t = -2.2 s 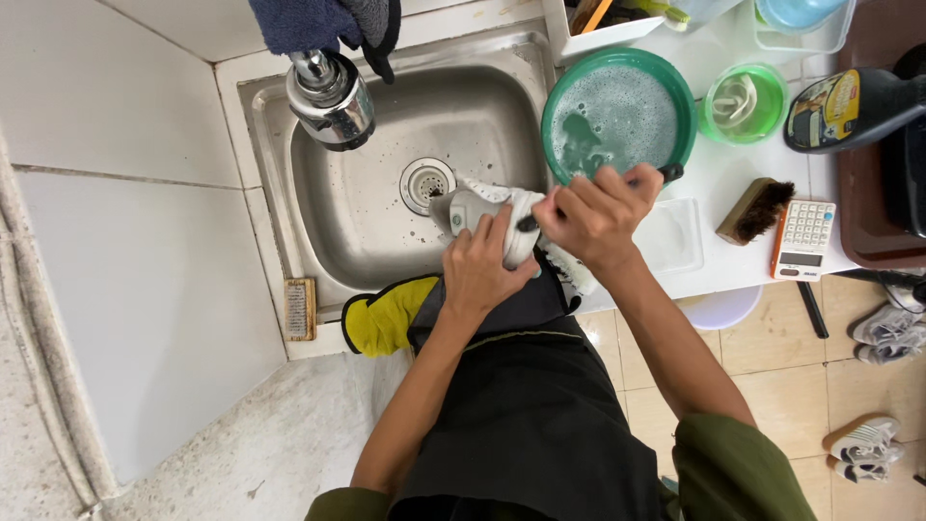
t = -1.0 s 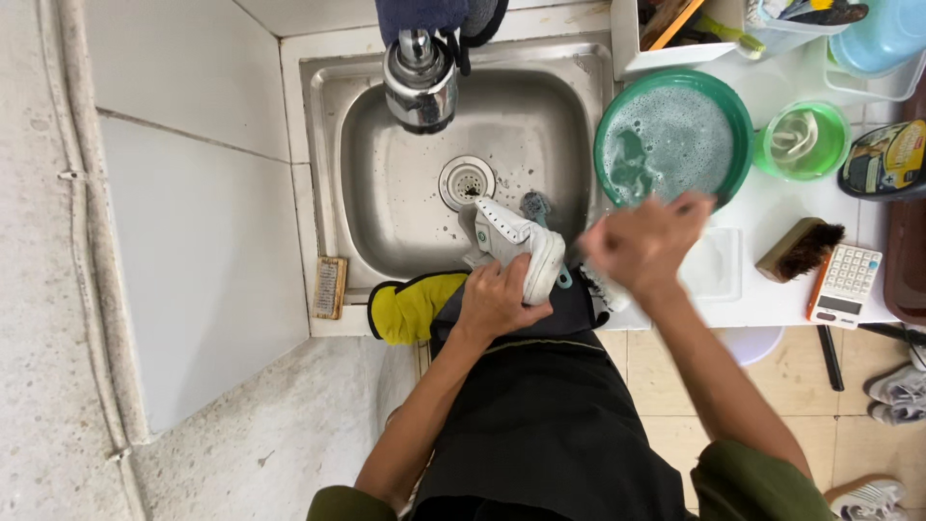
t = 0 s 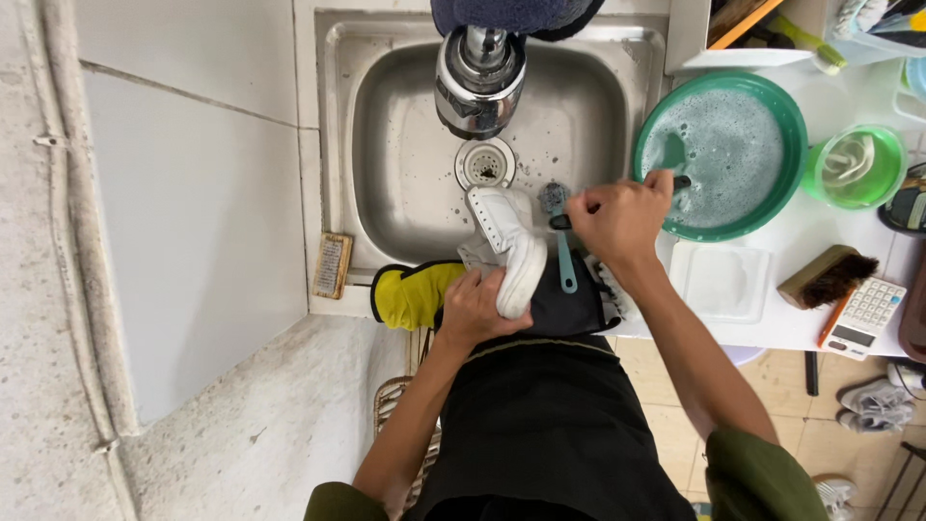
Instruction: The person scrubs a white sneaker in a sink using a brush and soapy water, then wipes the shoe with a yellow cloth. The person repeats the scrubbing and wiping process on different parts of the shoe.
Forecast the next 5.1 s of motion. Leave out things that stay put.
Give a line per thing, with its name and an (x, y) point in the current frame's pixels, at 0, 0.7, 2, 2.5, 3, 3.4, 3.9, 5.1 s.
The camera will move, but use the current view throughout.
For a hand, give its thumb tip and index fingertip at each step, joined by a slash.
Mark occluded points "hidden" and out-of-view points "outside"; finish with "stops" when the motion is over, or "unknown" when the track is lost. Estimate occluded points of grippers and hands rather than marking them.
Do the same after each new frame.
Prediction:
white sneaker: (506, 246) (495, 246) (496, 249) (521, 211) (524, 312) (501, 314) (492, 324) (493, 334)
black-handled brush: (619, 203) (558, 217) (547, 201) (591, 210) (684, 256) (663, 263) (629, 292) (603, 305)
left hand: (536, 307)/(503, 271) (517, 306)/(481, 281) (499, 202)/(483, 200) (534, 206)/(496, 204) (552, 226)/(533, 223) (532, 246)/(511, 239) (552, 282)/(532, 281) (489, 243)/(491, 246)
right hand: (590, 195)/(597, 227) (527, 214)/(547, 238) (511, 179)/(542, 191) (512, 242)/(579, 185) (631, 231)/(640, 261) (598, 243)/(608, 265) (565, 285)/(585, 304) (542, 298)/(561, 306)

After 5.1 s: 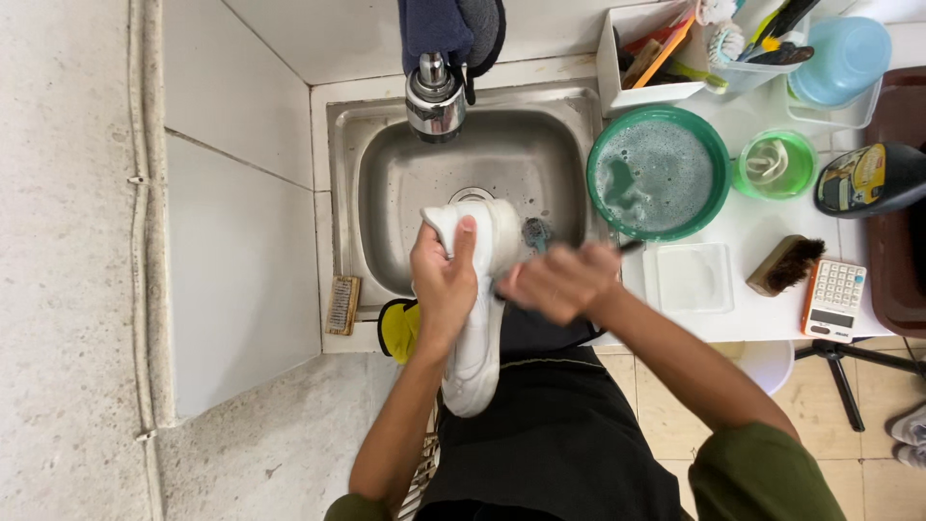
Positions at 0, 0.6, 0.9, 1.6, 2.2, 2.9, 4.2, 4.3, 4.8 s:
white sneaker: (477, 301) (481, 255) (489, 252) (515, 264) (523, 256) (505, 256) (471, 271) (476, 276) (472, 283)
black-handled brush: (569, 269) (614, 219) (620, 218) (684, 187) (640, 227) (645, 278) (609, 286) (605, 259) (558, 309)
left hand: (464, 220)/(468, 228) (475, 236)/(471, 258) (499, 245)/(480, 272) (512, 274)/(498, 286) (526, 235)/(503, 263) (494, 240)/(466, 284) (466, 265)/(445, 312) (473, 273)/(449, 317) (477, 324)/(433, 357)
right hand: (516, 266)/(536, 280) (564, 206)/(584, 245) (566, 213)/(588, 250) (651, 172)/(648, 207) (605, 198)/(625, 243) (587, 263)/(601, 311) (557, 271)/(574, 313) (569, 243)/(600, 288) (527, 289)/(554, 316)

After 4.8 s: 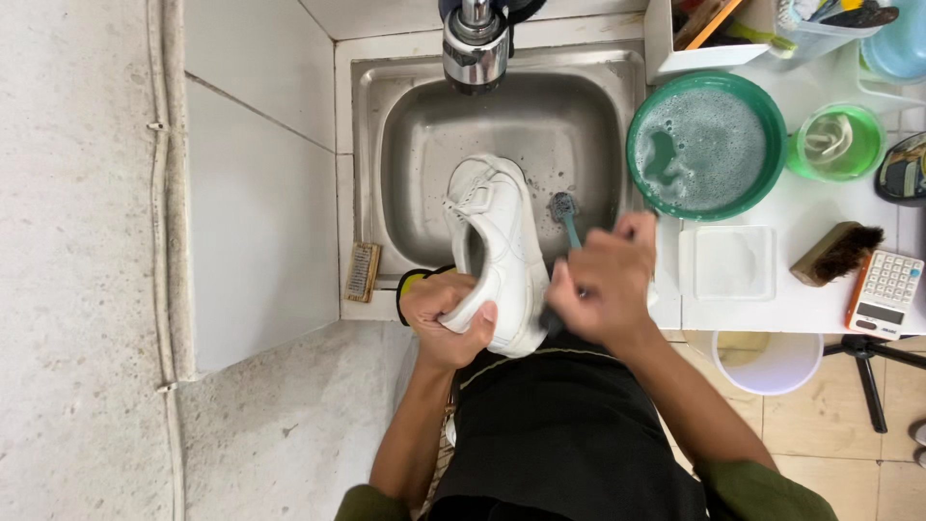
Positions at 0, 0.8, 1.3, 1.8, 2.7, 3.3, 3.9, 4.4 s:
white sneaker: (496, 253) (481, 247) (463, 225) (419, 217) (444, 174) (559, 237) (530, 230) (563, 177)
black-handled brush: (586, 287) (532, 226) hidden hidden (506, 204) stops
yellow and gray cloth: outside outside outside outside outside (611, 146) (591, 153) (626, 280)
left hand: (498, 298)/(450, 329) (455, 272)/(420, 291) (454, 245)/(426, 287) (442, 235)/(422, 198) (486, 257)/(489, 236) (553, 310)/(542, 291) (559, 264)/(561, 258) (577, 230)/(563, 214)
right hand: (554, 264)/(580, 295) (534, 213)/(548, 232) (488, 202)/(462, 219) (453, 212)/(448, 184) unknown

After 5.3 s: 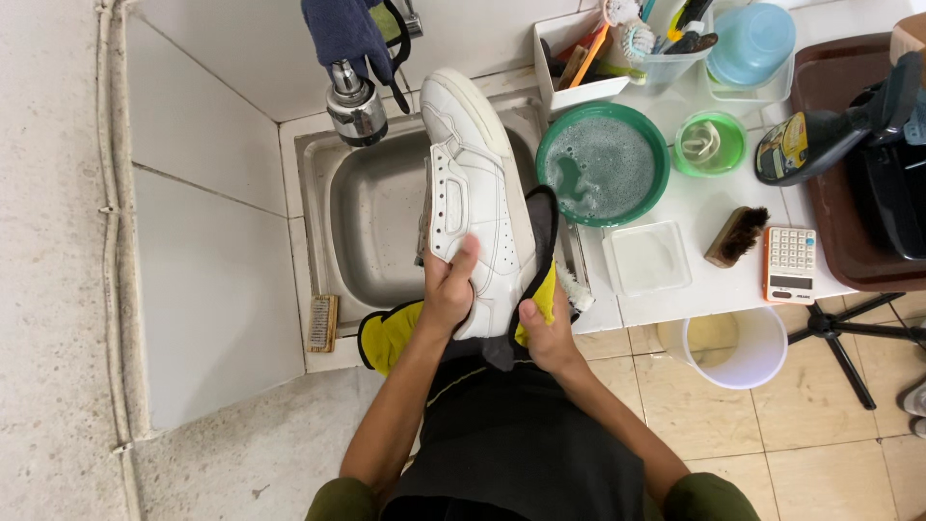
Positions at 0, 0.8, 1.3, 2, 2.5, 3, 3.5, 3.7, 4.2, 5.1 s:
white sneaker: (475, 205) (475, 188) (470, 191) (496, 238) (495, 287) (471, 289) (469, 231) (460, 232) (469, 232) (465, 226)
teal scrub brush with round head: (512, 281) (512, 281) (512, 281) (512, 281) (512, 281) (512, 281) (512, 281) (512, 281) (512, 281) (557, 235)
yellow and gray cloth: (537, 282) (547, 291) (536, 256) (540, 290) (499, 198) (533, 197) outside outside stops
left hand: (470, 237)/(447, 186) (513, 249)/(484, 206) (501, 280)/(478, 211) (488, 297)/(448, 317) (459, 349)/(460, 342) (455, 320)/(431, 344) (468, 260)/(453, 280) (461, 252)/(445, 273) (488, 256)/(478, 235) (472, 246)/(461, 223)
right hand: (524, 296)/(520, 247) (582, 235)/(528, 240) (525, 233)/(505, 245) (551, 205)/(527, 202) (555, 165)/(527, 162) (581, 156)/(576, 209) outside outside (496, 211)/(473, 250) (553, 187)/(541, 190)

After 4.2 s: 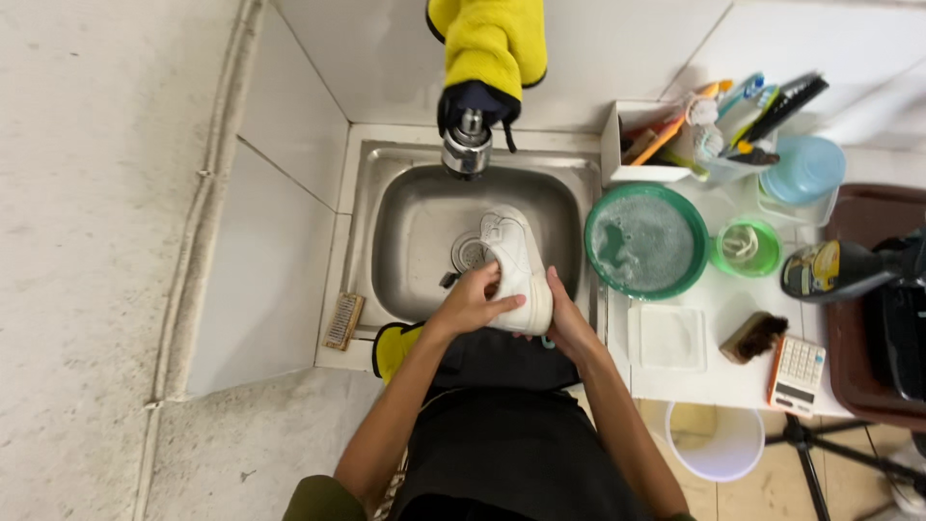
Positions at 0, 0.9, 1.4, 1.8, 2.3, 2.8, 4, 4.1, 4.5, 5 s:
white sneaker: (514, 271) (508, 263) (533, 273) (500, 264) (486, 276) (487, 316) (468, 332) stops
teal scrub brush with round head: (547, 336) (592, 294) (649, 288) (626, 275) (569, 318) (559, 333) (565, 297) (564, 302) (552, 362) (566, 320)
left hand: (528, 298)/(519, 276) (512, 285)/(504, 259) (534, 280)/(521, 274) (498, 274)/(489, 267) (490, 287)/(486, 277) (477, 340)/(479, 324) (443, 322)/(445, 312) (439, 321)/(441, 311) (455, 343)/(453, 326) (465, 352)/(465, 336)
right hand: (547, 259)/(512, 288) (600, 249)/(587, 249) (612, 261)/(621, 243) (581, 263)/(590, 244) (510, 347)/(509, 333) (504, 361)/(502, 341) (511, 297)/(518, 281) (504, 299)/(511, 284) (488, 374)/(485, 359) (513, 315)/(520, 302)

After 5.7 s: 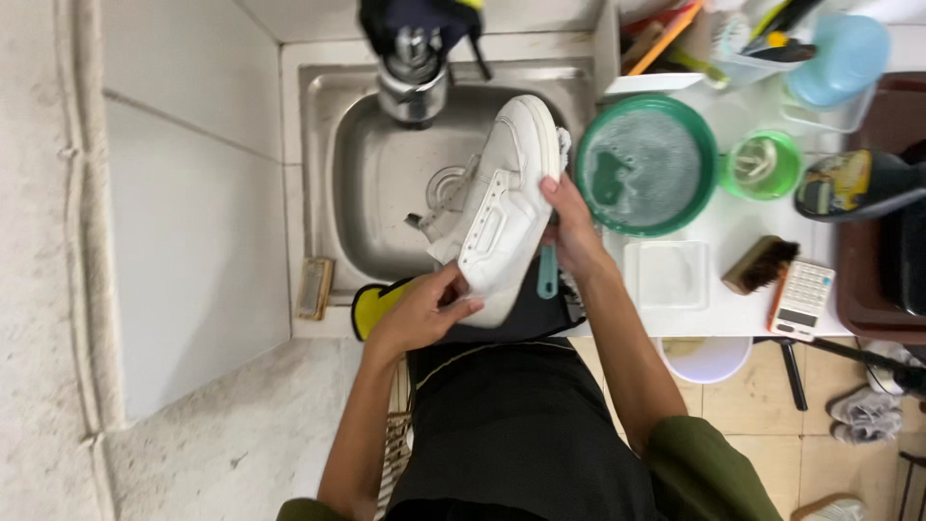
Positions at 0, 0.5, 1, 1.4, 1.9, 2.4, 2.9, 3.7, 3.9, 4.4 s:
white sneaker: (505, 210) (552, 215) (524, 223) (496, 263) (463, 280) (482, 295) (477, 259) (536, 199) (525, 216) (520, 218)
teal scrub brush with round head: (553, 224) (653, 223) (641, 209) (615, 218) (576, 296) (630, 257) (579, 285) (592, 200) (576, 224) (657, 216)
left hand: (481, 304)/(465, 294) (566, 222)/(555, 202) (541, 206)/(527, 225) (514, 251)/(489, 270) (481, 272)/(459, 291) (498, 297)/(472, 306) (497, 272)/(470, 288) (543, 267)/(513, 217) (544, 256)/(516, 182) (549, 253)/(551, 189)
right hand: (541, 173)/(549, 162) (620, 190)/(638, 169) (604, 186)/(615, 168) (553, 201)/(565, 175) (514, 301)/(518, 293) (562, 246)/(572, 222) (522, 298)/(522, 276) (532, 236)/(579, 152) (522, 241)/(569, 180) (623, 190)/(633, 173)

